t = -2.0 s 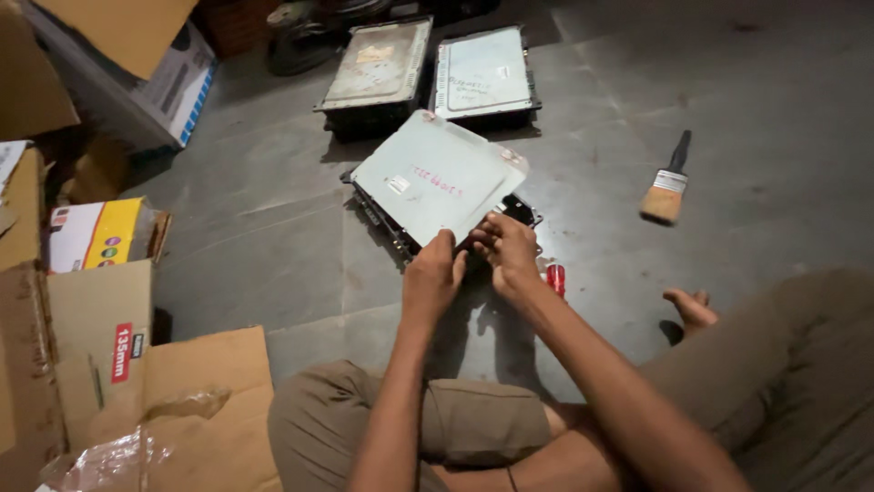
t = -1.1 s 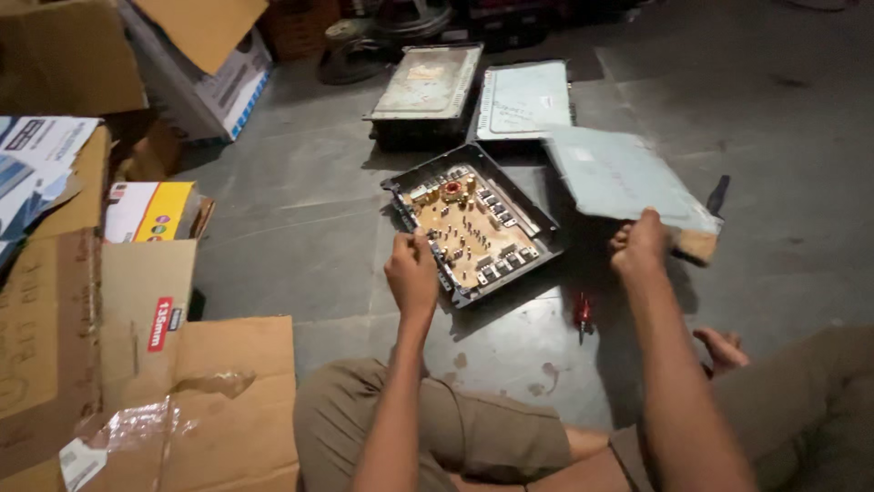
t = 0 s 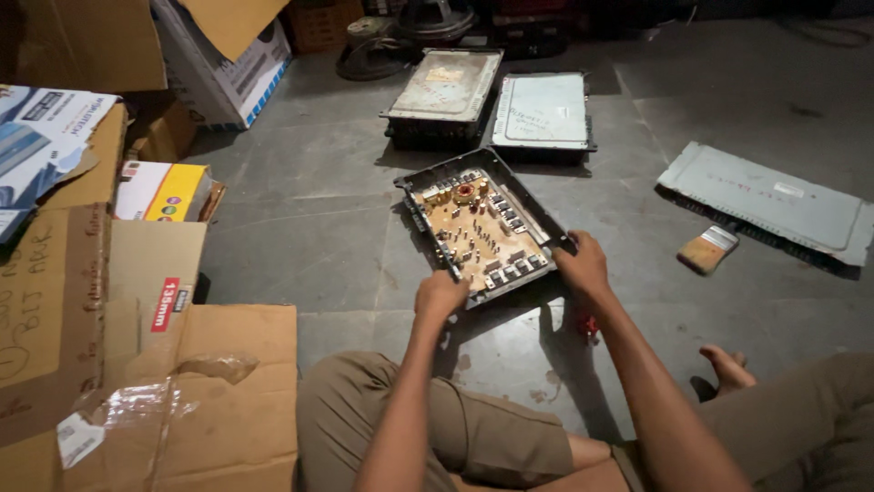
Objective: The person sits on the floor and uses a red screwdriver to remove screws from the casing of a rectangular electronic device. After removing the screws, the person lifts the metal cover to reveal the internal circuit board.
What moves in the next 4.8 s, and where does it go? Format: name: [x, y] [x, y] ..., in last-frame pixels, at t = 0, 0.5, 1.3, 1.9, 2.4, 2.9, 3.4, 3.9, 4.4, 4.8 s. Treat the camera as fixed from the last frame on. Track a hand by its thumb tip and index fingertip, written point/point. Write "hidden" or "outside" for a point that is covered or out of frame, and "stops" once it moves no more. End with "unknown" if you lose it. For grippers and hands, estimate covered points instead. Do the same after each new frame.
black device casing with circuit board: [483, 225] [483, 232] [485, 233] [480, 236] [480, 236] [481, 255] [486, 251] [479, 234] [486, 231] [487, 232]
black-handled paintbrush: [713, 245] [713, 245] [710, 223] [608, 167] [503, 228] [495, 174] [546, 259] [490, 215] [453, 206] [446, 196]
left hand: [466, 277]/[453, 286] [455, 277]/[435, 287] [455, 260]/[443, 267] [456, 228]/[484, 257] [505, 266]/[479, 250] [438, 266]/[421, 273] [469, 349]/[456, 323] [474, 318]/[456, 295] [478, 319]/[456, 297] [482, 319]/[456, 294]
right hand: [556, 249]/[570, 233] [603, 234]/[613, 241] [692, 238]/[704, 228] [606, 175]/[600, 161] [511, 243]/[507, 215] [506, 181]/[505, 168] [533, 223]/[539, 229] [500, 187]/[502, 193] [469, 191]/[468, 199] [456, 177]/[456, 185]

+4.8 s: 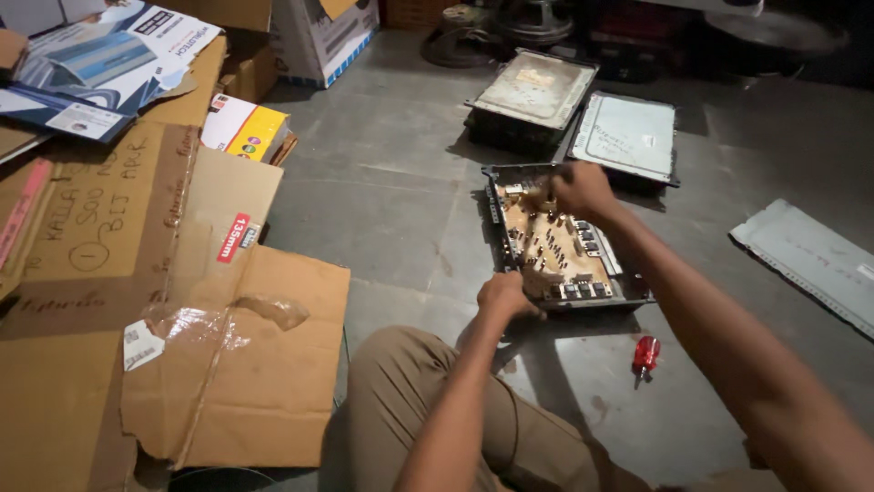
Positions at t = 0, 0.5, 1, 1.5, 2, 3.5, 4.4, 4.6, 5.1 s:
black-handled paintbrush: [546, 191] [570, 143] [537, 164] [555, 167] [527, 163] [535, 168] [589, 178] [589, 178] [605, 174]
right hand: [555, 176]/[550, 184] [575, 142]/[580, 150] [550, 144]/[551, 154] [565, 143]/[573, 154] [553, 145]/[551, 160] [561, 150]/[547, 154] [585, 163]/[600, 161] [588, 172]/[602, 165] [599, 169]/[605, 174]

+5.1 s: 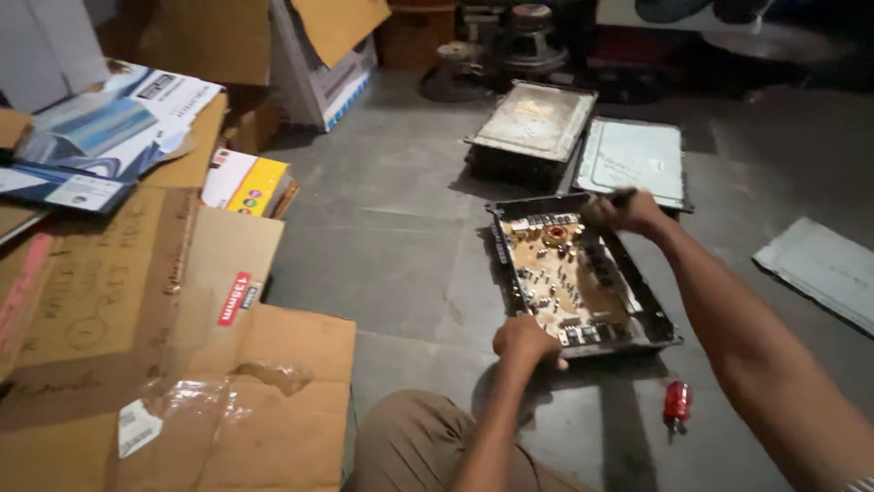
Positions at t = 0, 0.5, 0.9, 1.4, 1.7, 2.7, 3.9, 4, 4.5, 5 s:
black device casing with circuit board: [578, 276] [571, 271] [567, 274] [561, 274] [563, 275] [565, 269] [560, 263] [566, 265] [566, 269] [568, 272]
black-handled paintbrush: [606, 206] [610, 218] [613, 258] [632, 278] [637, 272] [642, 282] [623, 301] [634, 300] [632, 286] [610, 286]
left hand: [557, 360]/[531, 338] [551, 363]/[529, 339] [550, 363]/[524, 337] [553, 361]/[528, 338] [554, 362]/[525, 336] [549, 358]/[521, 335] [555, 355]/[525, 330] [556, 356]/[527, 333] [552, 355]/[531, 339] [528, 300]/[503, 299]
right hand: [600, 201]/[607, 205] [596, 213]/[604, 220] [588, 241]/[589, 231] [620, 267]/[627, 260] [621, 268]/[625, 261] [636, 273]/[634, 281] [622, 301]/[631, 293] [624, 295]/[634, 286] [616, 274]/[625, 278] [595, 285]/[592, 286]

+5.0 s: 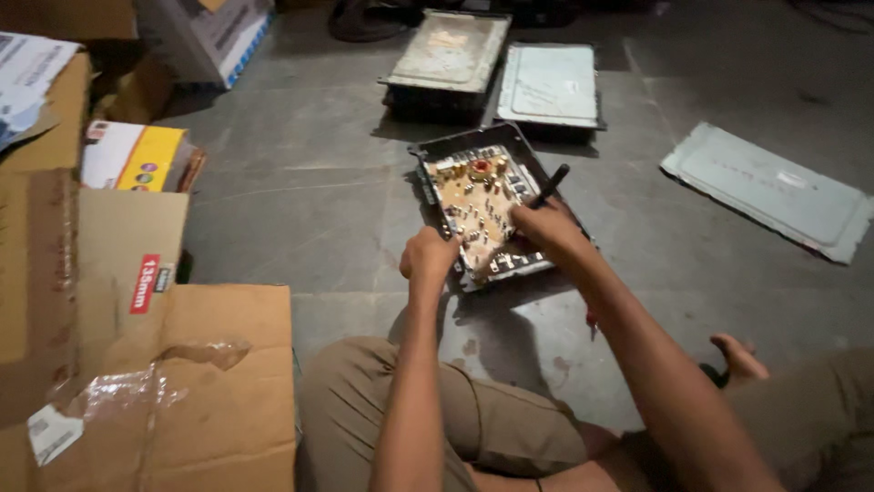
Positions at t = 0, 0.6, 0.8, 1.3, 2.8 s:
black-handled paintbrush: [530, 212] [536, 217] [541, 219] [503, 221] [514, 207]
left hand: [458, 239]/[436, 242] [447, 243]/[429, 245] [452, 246]/[431, 246] [459, 272]/[450, 267] [460, 281]/[450, 266]
right hand: [515, 213]/[514, 214] [519, 209]/[533, 211] [530, 209]/[552, 199] [491, 223]/[496, 229] [507, 202]/[511, 191]

